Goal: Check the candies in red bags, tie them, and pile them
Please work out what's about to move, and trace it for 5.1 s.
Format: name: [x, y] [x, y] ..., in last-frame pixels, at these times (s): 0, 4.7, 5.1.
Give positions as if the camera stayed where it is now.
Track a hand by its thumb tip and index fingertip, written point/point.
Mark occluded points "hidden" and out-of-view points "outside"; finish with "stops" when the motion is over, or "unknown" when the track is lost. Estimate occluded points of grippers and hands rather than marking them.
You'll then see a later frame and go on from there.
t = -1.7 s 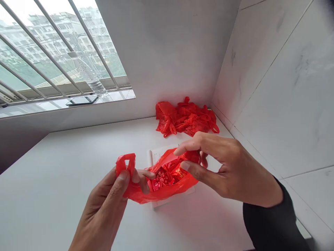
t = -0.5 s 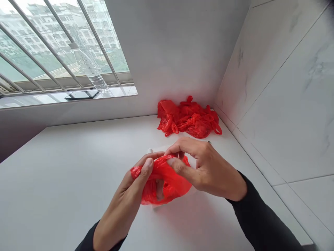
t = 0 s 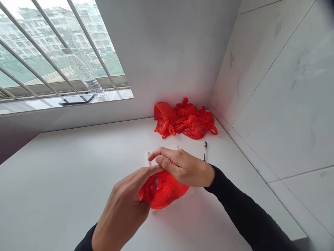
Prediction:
red plastic bag of candies: [195, 128] [181, 181] [173, 173]
left hand: [150, 182]/[164, 171] [178, 175]/[179, 164] [163, 175]/[165, 171]

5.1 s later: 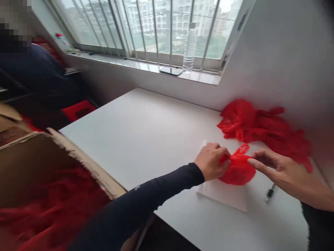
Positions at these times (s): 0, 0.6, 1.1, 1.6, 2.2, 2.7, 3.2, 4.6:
red plastic bag of candies: [237, 168] [239, 155] [243, 154] [252, 151] [235, 157] [241, 156] [235, 156] [231, 157]
left hand: [230, 163]/[230, 161] [229, 143]/[226, 140] [228, 135]/[224, 137] [235, 144]/[230, 133] [223, 131]/[222, 122] [241, 148]/[241, 134] [226, 147]/[236, 132] [234, 136]/[246, 130]
right hand: [245, 161]/[247, 163] [267, 149]/[268, 149] [269, 145]/[265, 150] [292, 143]/[293, 134] [247, 173]/[241, 160] [235, 170]/[223, 165] [236, 172]/[229, 167] [219, 168]/[212, 159]

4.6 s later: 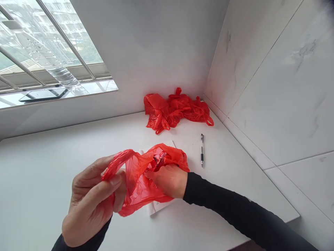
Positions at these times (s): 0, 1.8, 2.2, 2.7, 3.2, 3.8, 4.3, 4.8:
red plastic bag of candies: [152, 176] [149, 174] [149, 168] [155, 169] [155, 169] [164, 180] [164, 200] [166, 198]
left hand: [118, 174]/[125, 160] [106, 175]/[115, 153] [112, 173]/[114, 150] [119, 163]/[98, 131] [113, 165]/[126, 184] [160, 180]/[161, 189] [185, 214]/[177, 202] [157, 175]/[162, 191]
right hand: [159, 185]/[150, 180] [170, 169]/[170, 171] [172, 159]/[168, 160] [182, 146]/[173, 141] [182, 143]/[177, 143] [168, 156]/[166, 161] [163, 188]/[142, 194] [160, 167]/[156, 166]

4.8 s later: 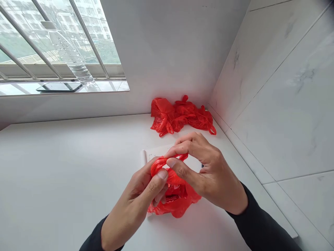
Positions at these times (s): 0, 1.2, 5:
left hand: [166, 171]/[169, 187] [162, 159]/[163, 181] unknown

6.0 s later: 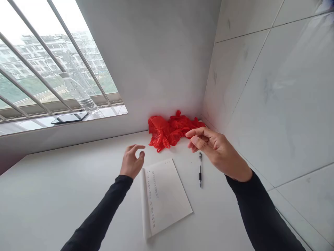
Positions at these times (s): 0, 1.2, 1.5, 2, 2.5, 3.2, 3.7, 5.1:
red plastic bag of candies: [160, 132] [160, 132] [158, 191] [159, 191] [162, 185] [150, 180] [154, 182] [154, 196]
left hand: [144, 150]/[142, 147] [153, 201]/[158, 200] [164, 203]/[160, 204] [161, 206]/[164, 209] [154, 191]/[151, 202] [128, 177]/[132, 174] [128, 177]/[126, 177] unknown
right hand: [193, 138]/[188, 139] [176, 169]/[162, 160] [170, 181]/[163, 182] [171, 182]/[165, 183] [176, 164]/[175, 167] [178, 153]/[177, 156] [191, 145]/[190, 136] [176, 184]/[171, 176]

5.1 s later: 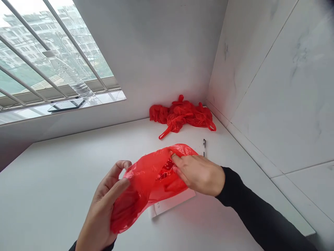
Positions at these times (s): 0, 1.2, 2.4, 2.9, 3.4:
red plastic bag of candies: [157, 180] [168, 179] [168, 185] [170, 185] [169, 183]
right hand: [178, 170]/[172, 161] [162, 171]/[161, 166] [163, 175]/[158, 170] [160, 173]/[158, 172] [162, 173]/[159, 168]

